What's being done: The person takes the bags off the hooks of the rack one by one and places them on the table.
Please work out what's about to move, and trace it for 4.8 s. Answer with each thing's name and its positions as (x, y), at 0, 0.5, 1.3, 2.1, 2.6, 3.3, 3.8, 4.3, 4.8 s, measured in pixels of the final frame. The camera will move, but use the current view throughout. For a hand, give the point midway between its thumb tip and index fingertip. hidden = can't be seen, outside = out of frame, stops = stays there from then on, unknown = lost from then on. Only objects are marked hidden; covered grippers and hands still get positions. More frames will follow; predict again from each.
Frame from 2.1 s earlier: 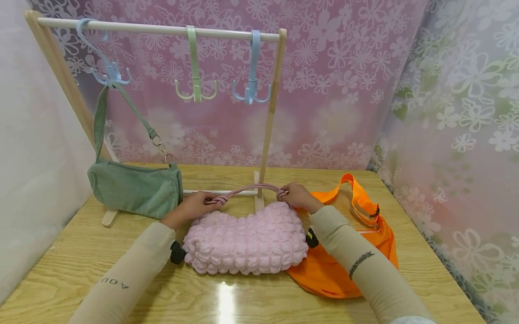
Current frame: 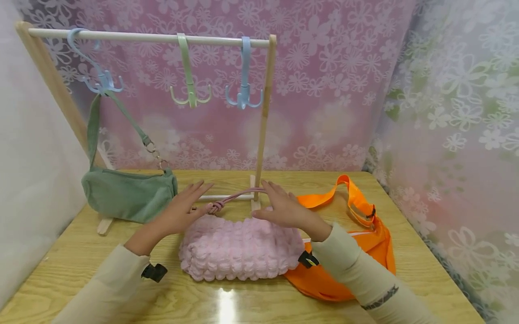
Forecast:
green corduroy shoulder bag: (130, 195) (130, 195) (130, 195) (130, 195) (130, 195) (130, 195) (126, 195) (129, 192) (142, 188)
left hand: (219, 194) (201, 171) (149, 122) (112, 60) (93, 33) (88, 29) stops
right hand: (262, 195) (243, 181) (190, 168) (167, 134) (162, 122) (148, 137) (150, 141) (151, 136) (151, 120)

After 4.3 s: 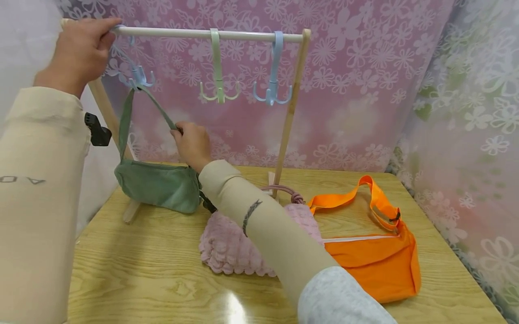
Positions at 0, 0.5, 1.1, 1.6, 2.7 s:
green corduroy shoulder bag: (158, 185) (171, 182) (180, 173) (182, 164) hidden
right hand: (176, 131) (178, 116) (169, 91) (163, 69) unknown

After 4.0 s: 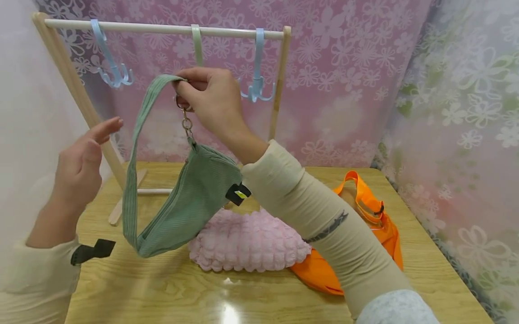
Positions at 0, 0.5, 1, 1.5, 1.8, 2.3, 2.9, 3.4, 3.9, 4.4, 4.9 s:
green corduroy shoulder bag: (192, 200) (187, 201) (179, 206) (153, 206) (132, 220) (116, 232) (110, 252) (124, 243) (136, 239) (145, 238) (150, 240)
left hand: (114, 129) (144, 195) (114, 184) (75, 152) (51, 146) (40, 151) (46, 165) (95, 155) (125, 153) (141, 162) (148, 172)
right hand: (179, 83) (175, 82) (173, 88) (168, 110) (161, 135) (148, 169) (143, 192) (164, 173) (181, 170) (197, 176) (199, 181)

